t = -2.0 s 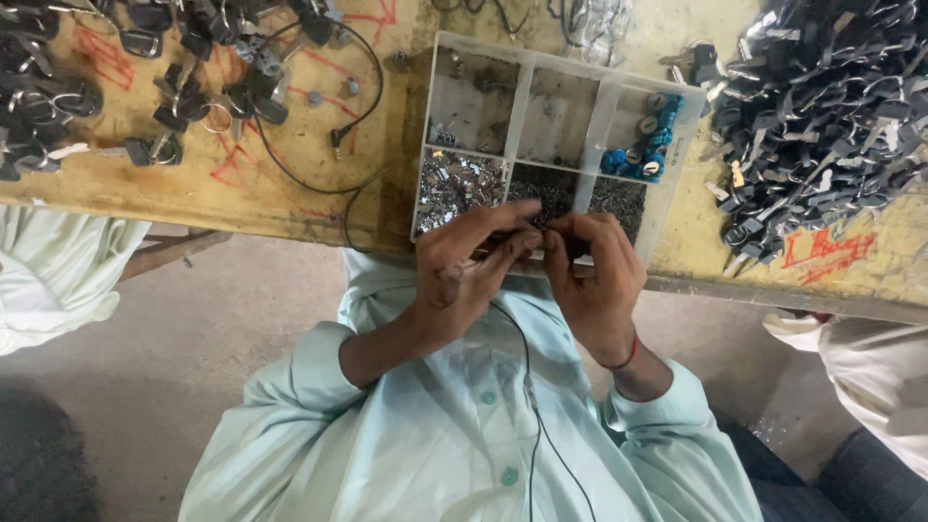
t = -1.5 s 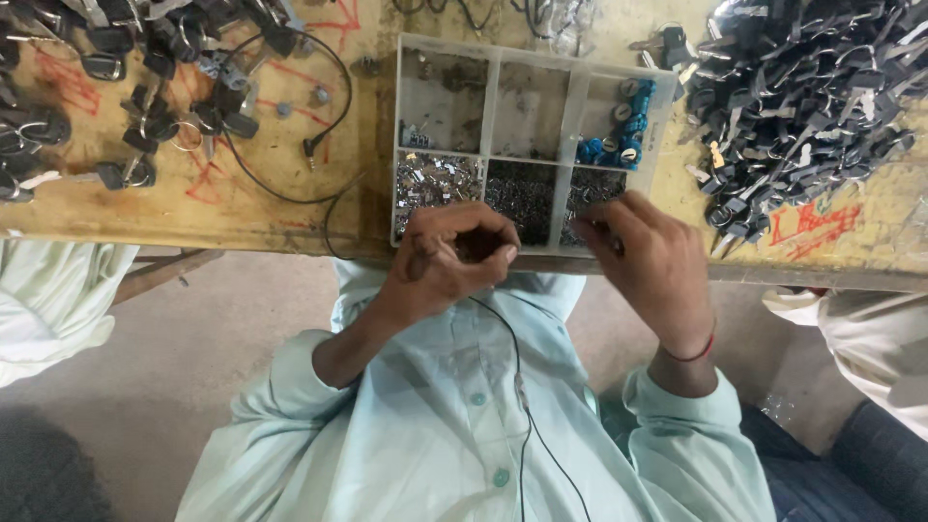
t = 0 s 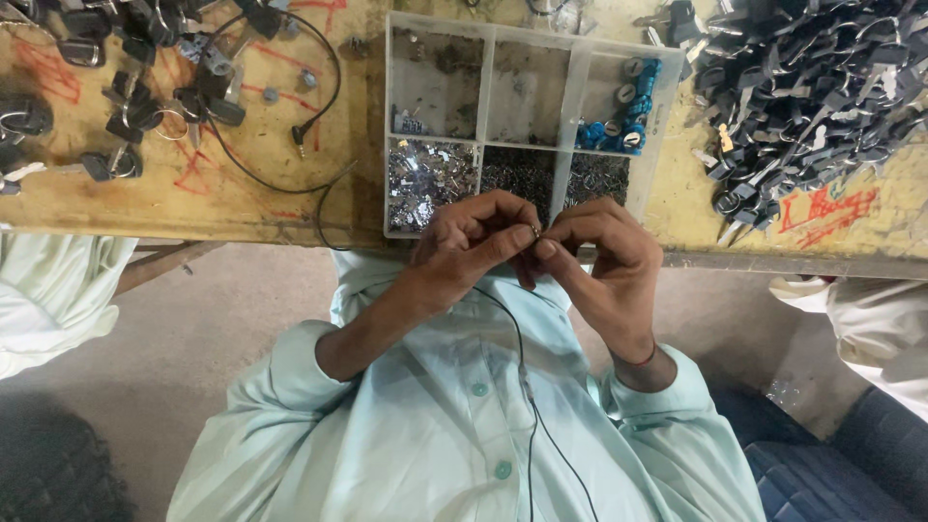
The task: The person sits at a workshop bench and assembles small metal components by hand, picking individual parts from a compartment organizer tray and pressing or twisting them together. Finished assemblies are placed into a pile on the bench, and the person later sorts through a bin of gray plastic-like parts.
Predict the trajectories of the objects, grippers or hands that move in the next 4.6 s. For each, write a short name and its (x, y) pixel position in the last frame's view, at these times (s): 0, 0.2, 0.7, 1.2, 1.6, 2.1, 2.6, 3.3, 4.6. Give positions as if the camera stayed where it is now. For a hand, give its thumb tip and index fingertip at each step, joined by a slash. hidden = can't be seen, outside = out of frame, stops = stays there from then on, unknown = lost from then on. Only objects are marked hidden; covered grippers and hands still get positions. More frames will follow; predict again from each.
small lock cylinder assembly: (535, 235) (537, 236) (511, 222) (505, 231) (508, 249) (507, 271) (524, 248) (537, 259) (547, 273)
left hand: (522, 232)/(535, 228) (525, 235)/(534, 226) (500, 226)/(510, 223) (494, 229)/(501, 226) (497, 252)/(502, 247) (497, 276)/(502, 262) (510, 260)/(504, 255) (536, 273)/(530, 229) (533, 281)/(552, 260)
right hand: (545, 249)/(554, 240) (542, 244)/(552, 232) (526, 195)/(525, 168) (471, 121)/(474, 89) (478, 123)/(471, 102) (517, 196)/(492, 166) (539, 245)/(526, 227) (532, 269)/(542, 228) (557, 285)/(550, 240)

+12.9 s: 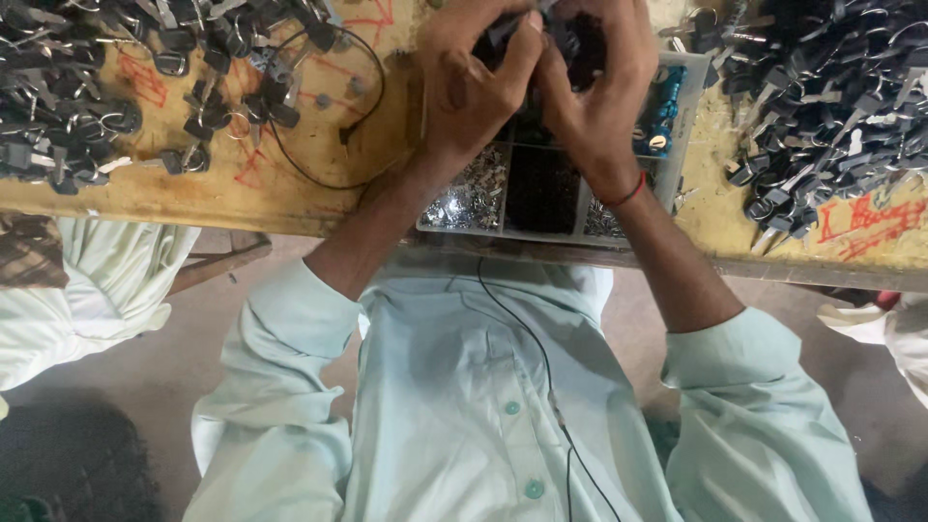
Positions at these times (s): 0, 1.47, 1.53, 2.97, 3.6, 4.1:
handful of gray lock barrels: (534, 46) (563, 101) (561, 101) (495, 96) (533, 103) (533, 103)
right hand: (544, 23)/(567, 5) (729, 11)/outside outside (494, 128)/(519, 45) (719, 188)/(725, 169) (695, 168)/(704, 156)

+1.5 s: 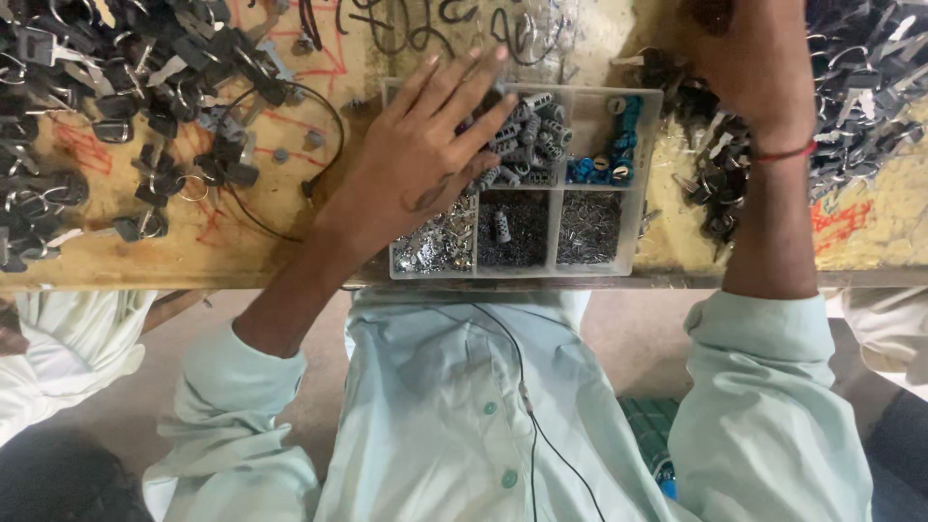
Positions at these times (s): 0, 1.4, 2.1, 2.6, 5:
handful of gray lock barrels: (519, 133) (454, 132) (492, 135) (492, 135) hidden
left hand: (498, 159)/(514, 98) (443, 161)/(451, 77) (470, 181)/(467, 89) (438, 163)/(449, 88) unknown
right hand: (680, 19)/(691, 1) (456, 161)/(473, 78) (677, 203)/(681, 185) (653, 186)/(661, 174) unknown

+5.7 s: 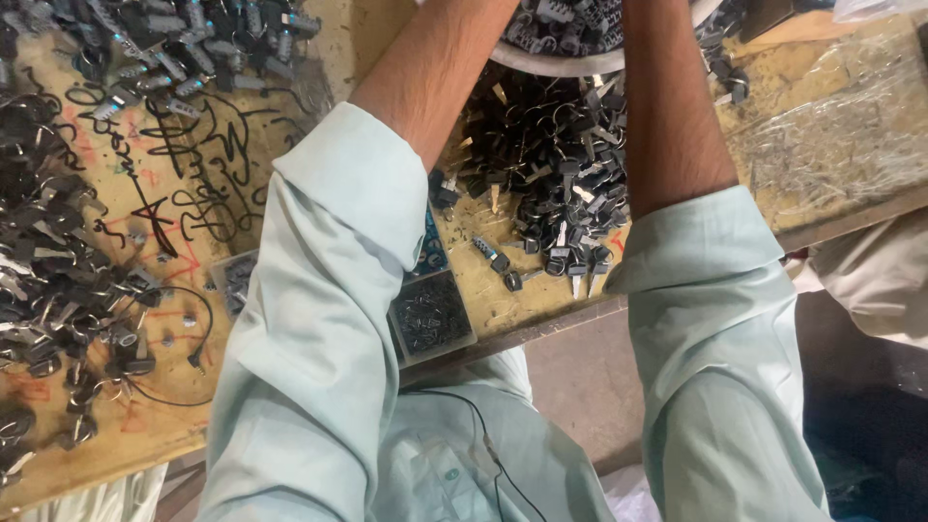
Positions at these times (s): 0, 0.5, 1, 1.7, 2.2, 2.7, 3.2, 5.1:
handful of gray lock barrels: hidden hidden (184, 282) (280, 290) (258, 300) (235, 312) stops

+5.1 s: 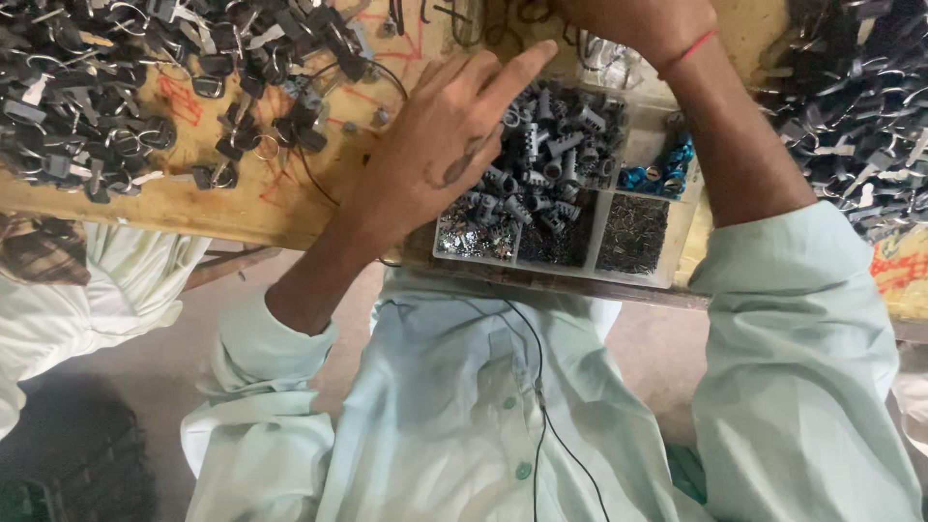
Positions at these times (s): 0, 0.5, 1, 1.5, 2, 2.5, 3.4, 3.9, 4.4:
handful of gray lock barrels: (551, 152) (551, 152) (551, 152) (531, 162) (528, 157) (528, 169) (530, 152) stops
left hand: (490, 131)/(538, 39) (463, 79)/(468, 51) (431, 57)/(424, 37) (561, 113)/(548, 36) (528, 82)/(533, 21) (556, 120)/(529, 43) (420, 149)/(427, 41) (358, 132)/(352, 106) (462, 212)/(459, 189)

